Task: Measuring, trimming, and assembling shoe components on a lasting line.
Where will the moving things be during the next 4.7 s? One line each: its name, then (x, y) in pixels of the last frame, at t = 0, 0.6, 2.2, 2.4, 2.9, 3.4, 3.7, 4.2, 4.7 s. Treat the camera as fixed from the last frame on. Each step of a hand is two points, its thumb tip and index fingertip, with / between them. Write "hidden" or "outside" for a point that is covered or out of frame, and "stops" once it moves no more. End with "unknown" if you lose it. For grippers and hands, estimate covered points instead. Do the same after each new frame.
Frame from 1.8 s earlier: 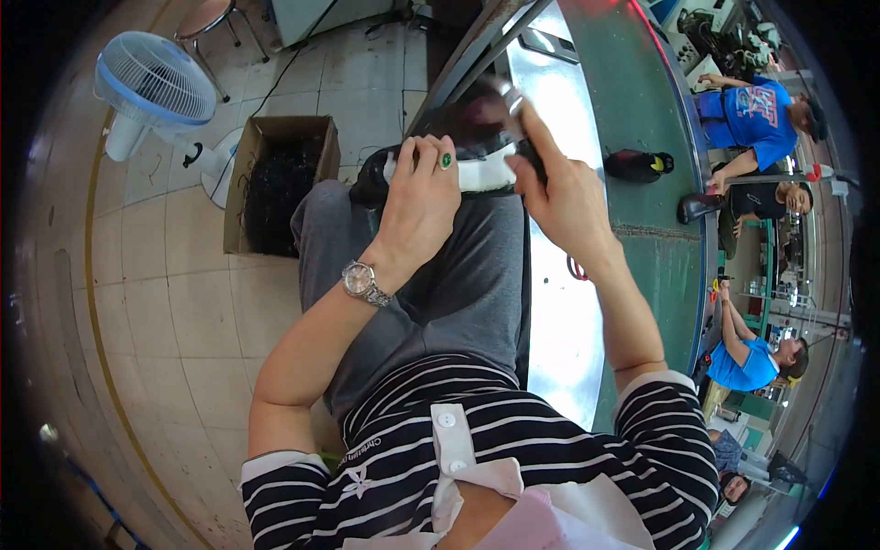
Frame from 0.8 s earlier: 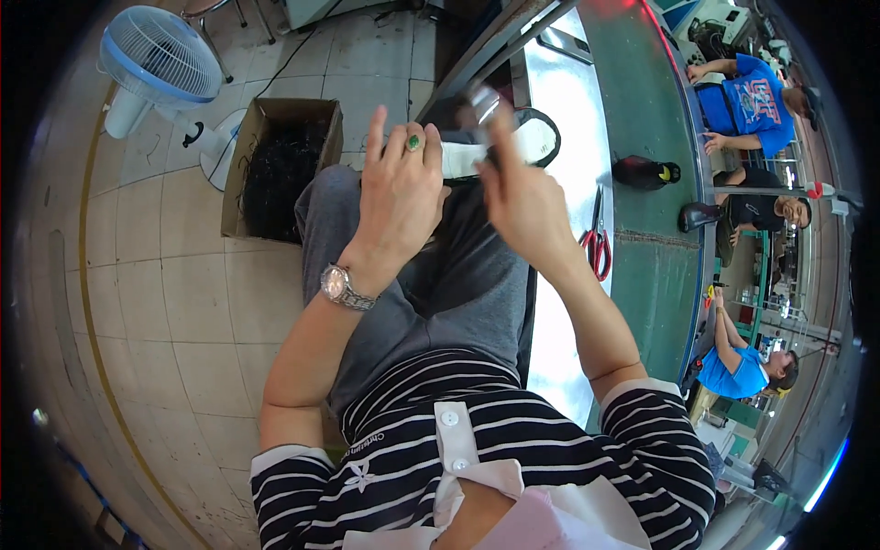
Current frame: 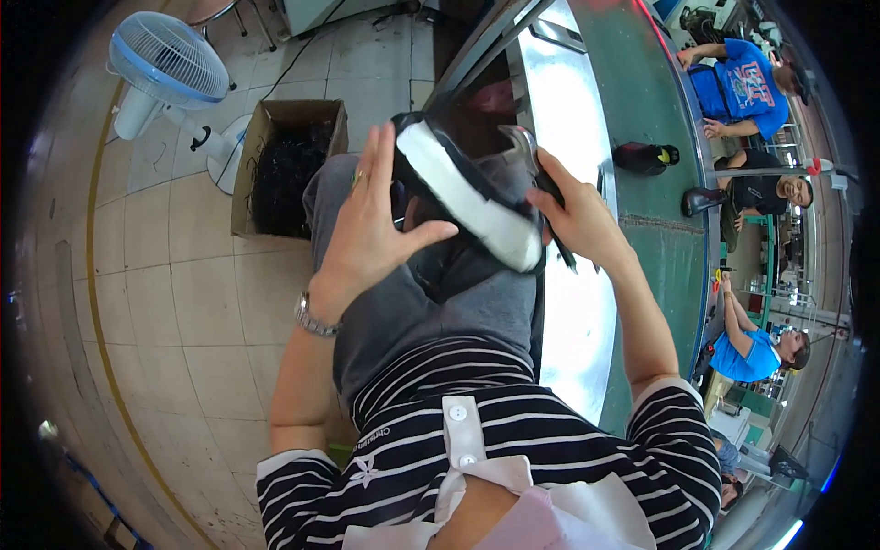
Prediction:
black ankle boot with white insole: (463, 197) (410, 232) (418, 248) (418, 242) (424, 238) (426, 225) (428, 225) (420, 225) (422, 230)
green-handled lasting pliers: (539, 181) (426, 240) (416, 145) (410, 168) (434, 212) (451, 284) (457, 285) (403, 270) (399, 271)
left hand: (441, 221)/(398, 126) (370, 240)/(369, 254) (410, 209)/(404, 175) (415, 214)/(402, 174) (404, 240)/(400, 195) (373, 242)/(417, 223) (413, 246)/(400, 208) (425, 263)/(414, 219) (405, 260)/(400, 221)
right hand: (532, 193)/(533, 156) (468, 268)/(420, 213) (440, 179)/(394, 134) (441, 191)/(394, 146) (464, 229)/(427, 190) (500, 274)/(431, 270) (497, 283)/(438, 275) (469, 247)/(388, 227) (451, 269)/(388, 236)

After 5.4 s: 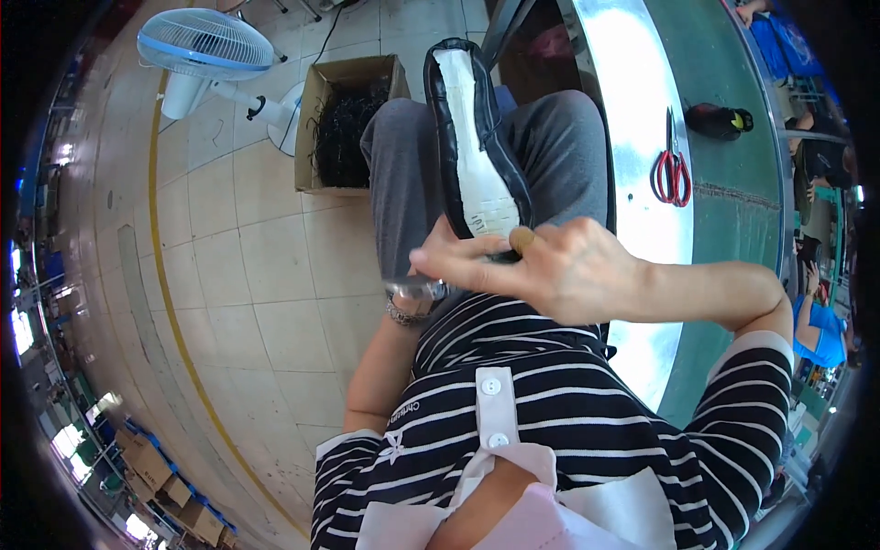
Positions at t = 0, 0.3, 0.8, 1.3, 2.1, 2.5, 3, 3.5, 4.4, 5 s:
black ankle boot with white insole: (476, 151) (448, 160) (427, 153) (697, 182) (731, 281) (726, 292) (727, 293) (654, 175) (525, 226) (506, 197)
green-handled lasting pliers: (447, 282) (533, 170) (651, 217) (707, 228) stops
left hand: (461, 254)/(469, 235) (429, 224)/(452, 208) (382, 218)/(413, 212) (621, 250)/(592, 223) (567, 218)/(557, 206) (531, 234)/(522, 221) (550, 229)/(544, 214) (660, 224)/(609, 131) (537, 212)/(498, 158) (517, 159)/(473, 124)
right hand: (512, 254)/(438, 232) (555, 213)/(543, 147) (615, 238)/(629, 203) (645, 247)/(661, 200) (718, 259)/(741, 259) (711, 135)/(731, 134) (702, 299)/(720, 321) (645, 283)/(652, 216) (550, 260)/(541, 155) (530, 225)/(522, 134)

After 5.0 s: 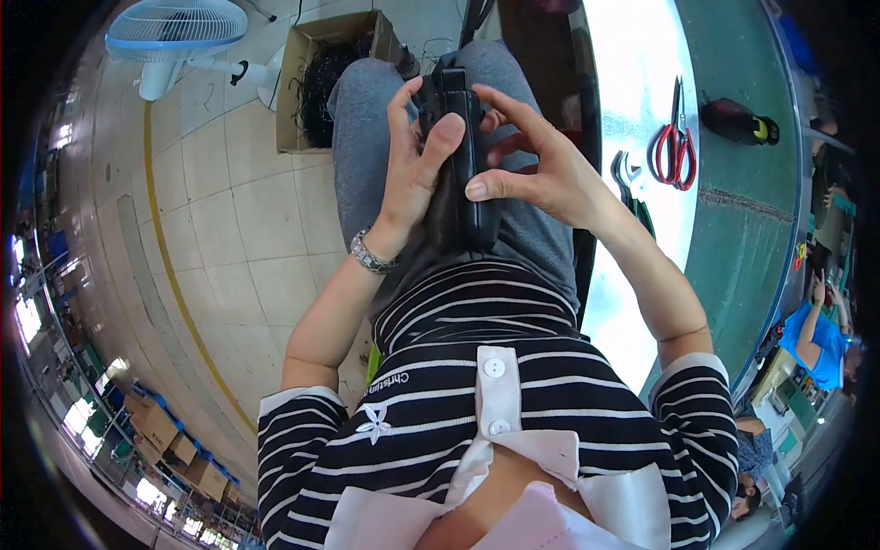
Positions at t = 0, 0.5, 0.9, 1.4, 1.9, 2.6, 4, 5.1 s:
black ankle boot with white insole: (457, 165) (514, 204) (638, 195) (618, 147) (675, 214) (726, 318) hidden hidden
black ankle boot on yellow last: (738, 122) (738, 122) (738, 122) (738, 122) (738, 122) (738, 122) (512, 118) (400, 118)
left hand: (457, 125)/(424, 84) (424, 151)/(434, 129) (562, 131)/(561, 68) (610, 125)/(552, 28) (658, 153)/(627, 127) (607, 229)/(620, 206) (496, 193)/(483, 84) (400, 73)/(386, 73)
right hand: (472, 200)/(476, 94) (542, 225)/(567, 198) (731, 415)/(724, 362) (741, 311)/(729, 260) (776, 315)/(759, 274) (744, 206)/(763, 207) outside (615, 209)/(607, 192)

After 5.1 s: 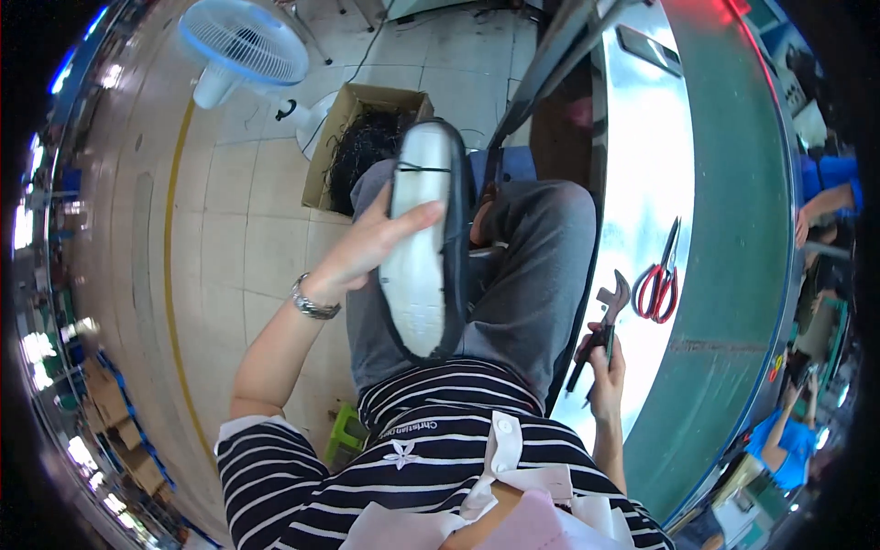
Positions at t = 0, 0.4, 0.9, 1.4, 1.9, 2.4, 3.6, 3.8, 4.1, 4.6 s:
black ankle boot on yellow last: (425, 241) (460, 241) (465, 248) (466, 243) (476, 243) (477, 243) (444, 244) (445, 246) (449, 244) (453, 244)
green-handled lasting pliers: (601, 330) (507, 221) (485, 181) (488, 166) (486, 169) (456, 126) (628, 231) stops
red-handled scissors: (660, 279) (660, 279) (660, 279) (660, 279) (660, 279) (660, 279) (661, 273) (653, 285) (606, 293) (484, 282)
left hand: (435, 208)/(421, 189) (448, 171)/(429, 134) (435, 150)/(445, 134) (436, 141)/(449, 128) (449, 139)/(461, 128) (444, 147)/(455, 127) (418, 177)/(417, 155) (408, 171)/(411, 166) (407, 174)/(405, 177) (418, 174)/(414, 179)
right hand: (593, 345)/(590, 326) (523, 249)/(516, 192) (497, 211)/(490, 161) (523, 211)/(506, 163) (525, 210)/(509, 152) (502, 170)/(481, 84) (649, 269)/(668, 259) (646, 303)/(658, 300) (602, 347)/(583, 308) (509, 294)/(501, 331)

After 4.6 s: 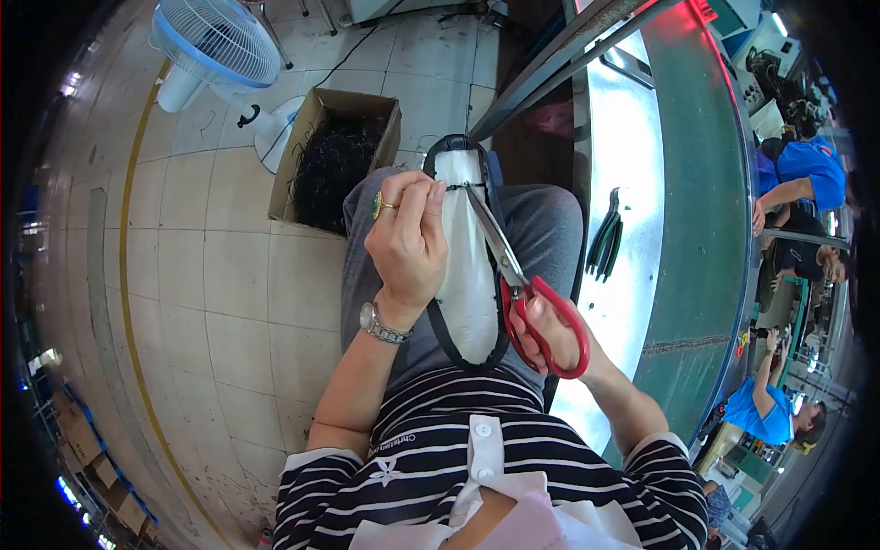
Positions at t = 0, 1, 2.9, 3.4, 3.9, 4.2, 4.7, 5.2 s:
black ankle boot on yellow last: (465, 254) (468, 253) (521, 181) (522, 174) (516, 171) (519, 175) (512, 175) (522, 175)
green-handled lasting pliers: (605, 236) (605, 236) (578, 205) (602, 158) (618, 148) (593, 146) (598, 147) (571, 165)
red-handled scissors: (523, 291) (617, 325) stops
left hand: (440, 184)/(435, 189) (279, 118)/(252, 109) (526, 217)/(549, 151) (528, 210)/(546, 159) (535, 207)/(547, 155) (542, 209)/(546, 156) (548, 205)/(546, 174) (518, 188)/(525, 145)
right hand: (537, 301)/(520, 335) (615, 325)/(632, 312) (577, 228)/(585, 179) (593, 189)/(599, 140) (593, 185)/(607, 140) (586, 193)/(602, 142) (584, 193)/(604, 124) (580, 201)/(576, 131)

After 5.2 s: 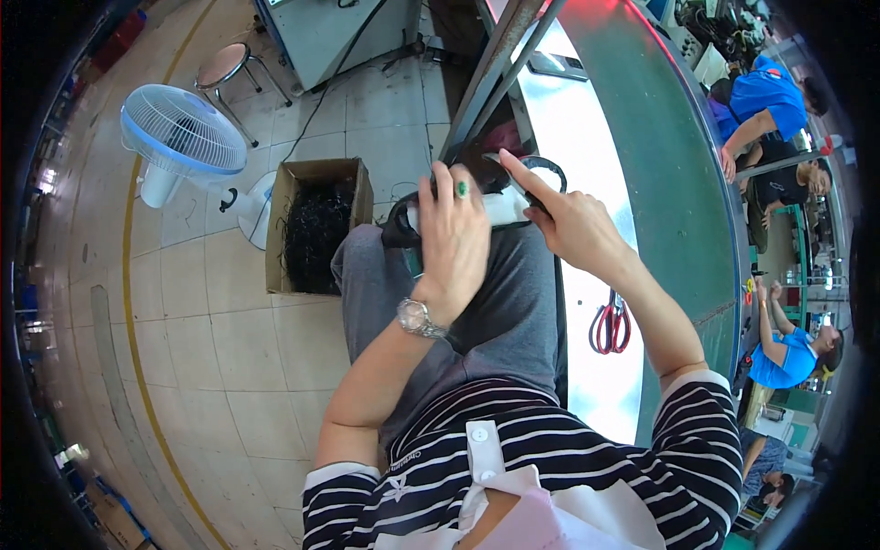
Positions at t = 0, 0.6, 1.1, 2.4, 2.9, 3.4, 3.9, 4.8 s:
black ankle boot on yellow last: (478, 202) (470, 205) (470, 204) (432, 294) (428, 289) (426, 288) (425, 302) (429, 299)
green-handled lasting pliers: (514, 183) (491, 188) (472, 187) (418, 314) (436, 333) (446, 317) (382, 216) (411, 257)
left hand: (478, 215)/(473, 175) (472, 225)/(465, 187) (447, 239)/(436, 183) (402, 320)/(393, 312) (382, 316)/(395, 288) (405, 278)/(410, 254) (413, 280)/(413, 246) (425, 300)/(409, 245)
right hand: (536, 211)/(514, 149) (514, 217)/(494, 148) (487, 224)/(476, 154) (476, 332)/(418, 296) (501, 339)/(430, 314) (479, 331)/(436, 298) (432, 226)/(376, 195) (452, 277)/(409, 244)

